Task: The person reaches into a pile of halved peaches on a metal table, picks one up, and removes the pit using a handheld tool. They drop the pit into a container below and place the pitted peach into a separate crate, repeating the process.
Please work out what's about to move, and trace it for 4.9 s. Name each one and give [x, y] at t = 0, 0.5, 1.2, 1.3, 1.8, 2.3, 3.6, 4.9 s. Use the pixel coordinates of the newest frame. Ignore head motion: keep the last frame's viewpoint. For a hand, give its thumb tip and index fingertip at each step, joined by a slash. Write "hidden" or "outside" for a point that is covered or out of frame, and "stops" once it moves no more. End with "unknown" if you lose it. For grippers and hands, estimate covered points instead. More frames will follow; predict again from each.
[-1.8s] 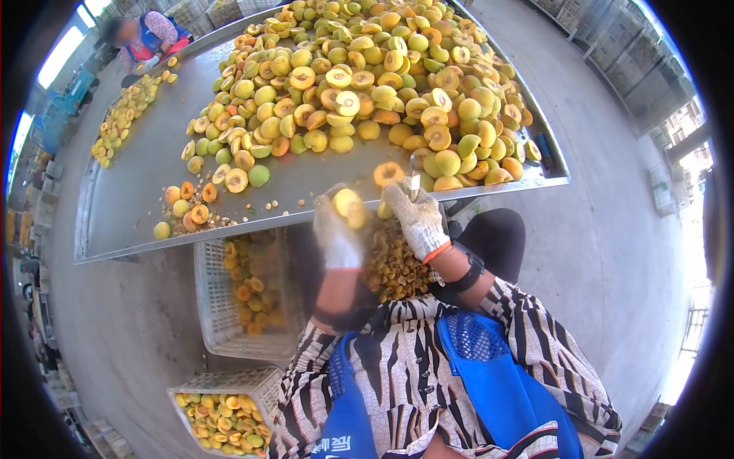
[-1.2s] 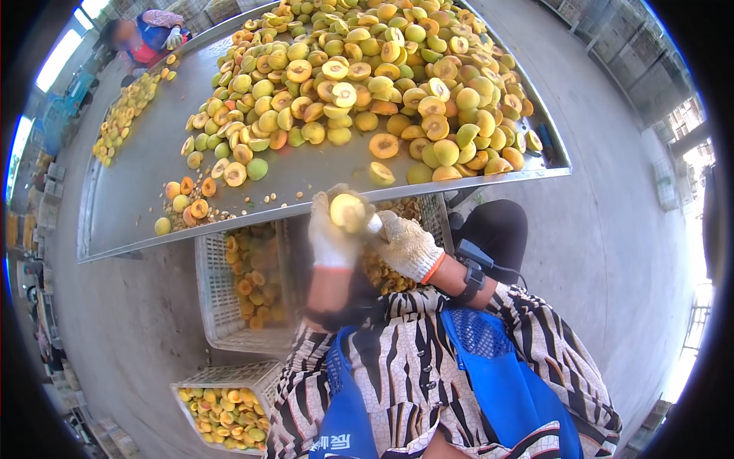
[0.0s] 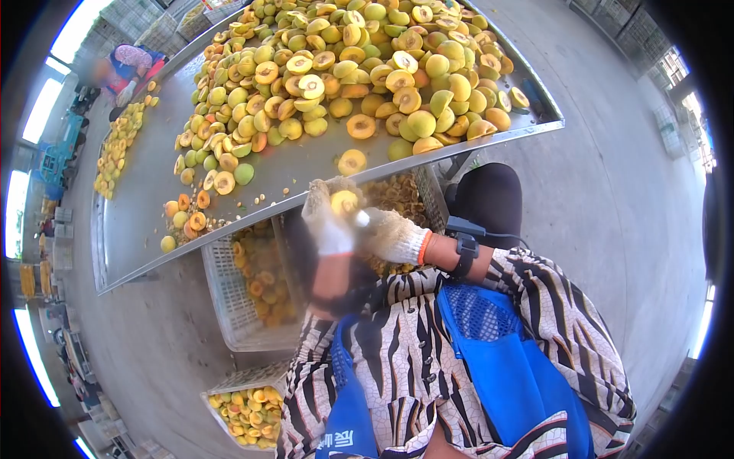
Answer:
metal pitting tool: [362, 218] [370, 224] [362, 238] [365, 238] [383, 225] [397, 203] [377, 221] [392, 243]
yellow peach half: [344, 203] [358, 208] [330, 207] [312, 210] hidden hidden hidden hidden
yellow peach half: [352, 162] [352, 162] [352, 162] [352, 162] [352, 162] [338, 153] [360, 203] [372, 222]
left hand: [314, 181]/[339, 181] [332, 182]/[357, 189] [303, 185]/[322, 188] [282, 191]/[300, 192] [320, 168]/[303, 156] [335, 146]/[334, 143] [340, 182]/[353, 183] [361, 203]/[369, 199]
right hand: [361, 234]/[355, 225] [370, 240]/[367, 235] [365, 250]/[364, 243] [369, 246]/[368, 240] [390, 232]/[392, 232] [390, 215]/[394, 208] [376, 238]/[371, 225] [393, 256]/[393, 267]

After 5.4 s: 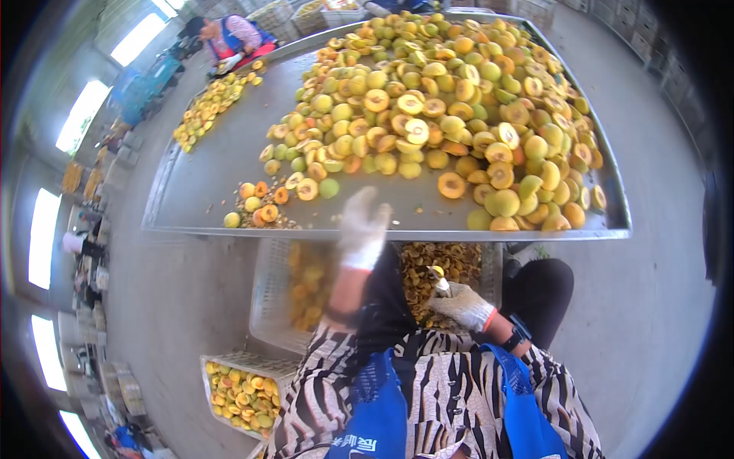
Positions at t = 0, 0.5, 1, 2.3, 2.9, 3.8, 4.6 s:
metal pitting tool: [442, 286] [455, 293] [474, 278] [477, 293] [463, 306] [428, 311] [468, 263]
orange peach half: [452, 185] [436, 199] [416, 215] [474, 278] [461, 285] [429, 287] hidden
left hand: [385, 207]/[371, 193] [460, 198]/[450, 181] [410, 204]/[411, 198] [452, 247]/[472, 252] [459, 266]/[464, 259] [432, 267]/[442, 265] [421, 133]/[408, 113]
right hand: [432, 304]/[434, 305] [445, 309]/[448, 310] [468, 290]/[473, 284] [470, 307]/[469, 295] [447, 326]/[453, 320] [421, 333]/[419, 322] [457, 284]/[452, 278]

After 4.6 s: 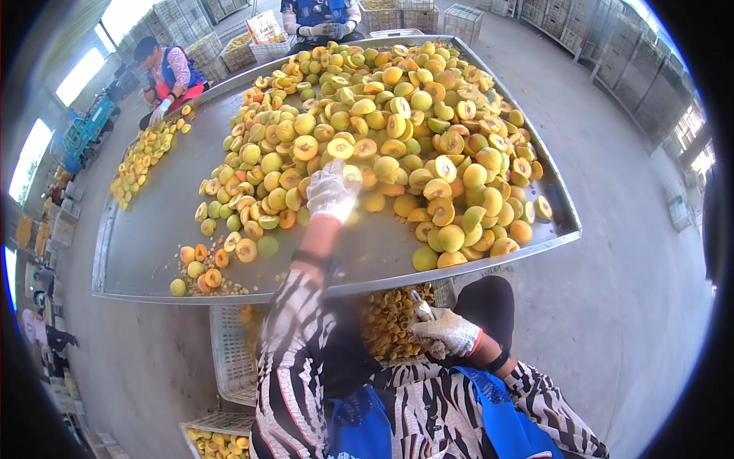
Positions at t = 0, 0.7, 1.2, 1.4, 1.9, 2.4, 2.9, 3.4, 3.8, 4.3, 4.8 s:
metal pitting tool: [422, 309] [410, 318] [393, 326] [395, 329] [401, 328] [401, 324] [401, 333] [393, 336] [397, 346] [399, 355] [386, 360]
yellow peach half: [350, 176] [368, 281] [375, 311] [382, 312] [390, 315] [388, 314] [392, 319] [385, 319] [391, 328] [388, 330] [363, 314]
left hand: [355, 181]/[339, 161] [350, 262]/[367, 259] [353, 291]/[374, 290] [354, 288]/[374, 291] [372, 291]/[391, 299] [363, 290]/[387, 296] [375, 295]/[394, 303] [369, 293]/[384, 296] [381, 302]/[392, 304] [386, 317]/[386, 308] [341, 291]/[357, 300]
right hand: [415, 332]/[409, 325] [395, 332]/[403, 325] [387, 341]/[394, 325] [389, 344]/[392, 327] [396, 342]/[400, 328] [395, 338]/[398, 322] [393, 348]/[391, 335] [389, 355]/[387, 345] [386, 362]/[392, 359] [394, 378]/[398, 375] [379, 372]/[380, 365]

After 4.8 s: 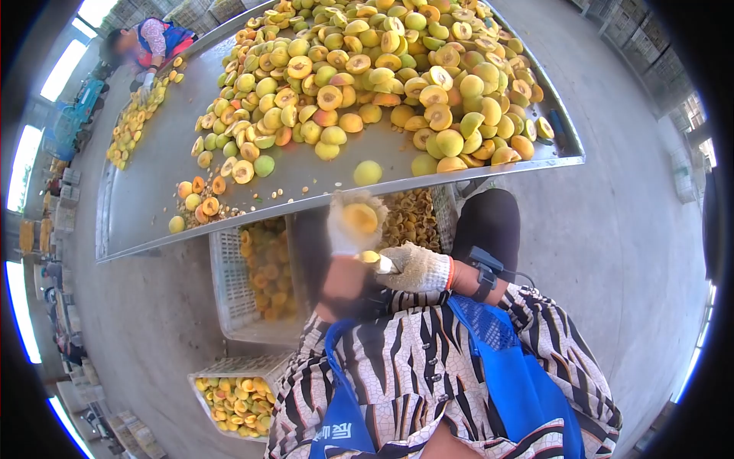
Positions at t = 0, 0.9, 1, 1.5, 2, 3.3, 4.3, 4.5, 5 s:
metal pitting tool: [385, 265] [427, 232] [432, 224] [384, 228] [399, 244] [390, 246] [396, 231] [407, 236] [394, 222]
green-yellow peach half: [367, 173] [358, 166] [357, 165] [364, 213] [386, 235] [383, 227] hidden hidden hidden
yellow peach half: [327, 149] [327, 149] [327, 149] [327, 149] [327, 149] [327, 149] [327, 149] [332, 161] [350, 200]
left hand: [337, 192]/[353, 199] [377, 162]/[368, 151] [346, 151]/[354, 147] [342, 192]/[363, 190] [378, 212]/[392, 216] [369, 195]/[384, 203] [321, 151]/[295, 136] [342, 150]/[310, 124] [326, 181]/[349, 181]
right hand: [378, 279]/[379, 271] [417, 245]/[422, 239] [418, 238]/[424, 232] [387, 241]/[386, 235] [405, 261]/[409, 247] [384, 268]/[386, 268] [396, 243]/[401, 235] [400, 246]/[409, 240] [384, 234]/[393, 223]

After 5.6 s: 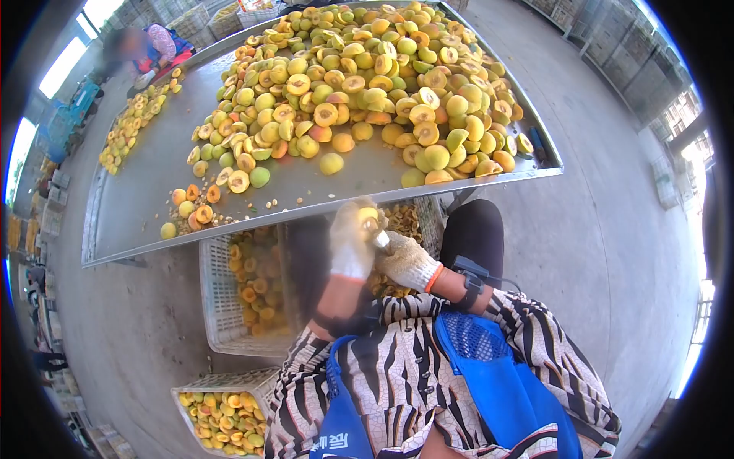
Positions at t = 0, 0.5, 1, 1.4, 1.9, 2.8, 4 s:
metal pitting tool: [382, 240] [388, 247] [385, 255] [382, 256] [395, 229] [390, 226] [390, 251]
yellow peach half: [367, 218] [377, 226] [375, 234] [366, 231] hidden hidden hidden
yellow peach half: [331, 164] [331, 164] [331, 164] [331, 164] [331, 164] [352, 209] [381, 233]
left hand: [352, 203]/[366, 202] [362, 207]/[380, 211] [359, 208]/[377, 215] [340, 203]/[362, 212] [275, 191]/[259, 182] [328, 186]/[354, 187] [369, 211]/[380, 214]
right hand: [378, 253]/[370, 248] [379, 266]/[373, 254] [382, 272]/[384, 275] [379, 271]/[382, 268] [393, 239]/[398, 234] [380, 239]/[387, 230] [382, 265]/[382, 256]

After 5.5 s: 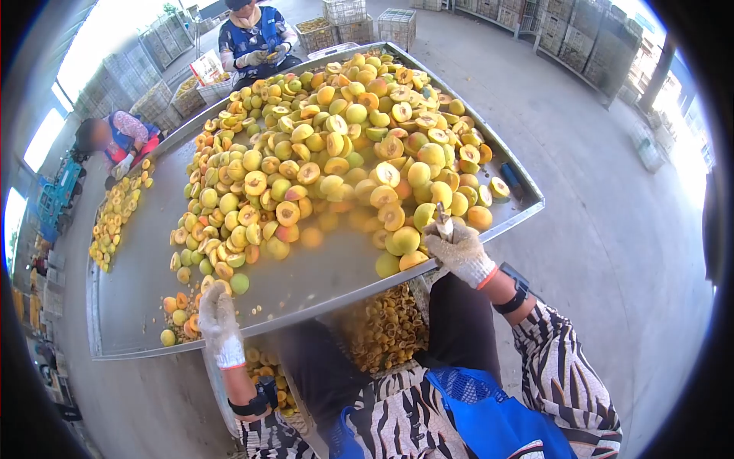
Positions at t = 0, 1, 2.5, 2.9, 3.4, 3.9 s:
metal pitting tool: [444, 225] [430, 108] [358, 112] [329, 109] [311, 148] [314, 169]
pile of peach halves: [333, 161] [364, 159] [330, 192] [330, 203] [321, 219] [321, 210]
left hand: [224, 296]/[217, 286] [339, 139]/[324, 126] [295, 159]/[284, 133] [290, 143]/[285, 125] [279, 175]/[275, 168] [276, 217]/[278, 204]
right hand: [429, 239]/[428, 231] [424, 112]/[431, 117] [365, 122]/[357, 106] [329, 116]/[324, 103] [317, 159]/[313, 153] [328, 173]/[322, 168]

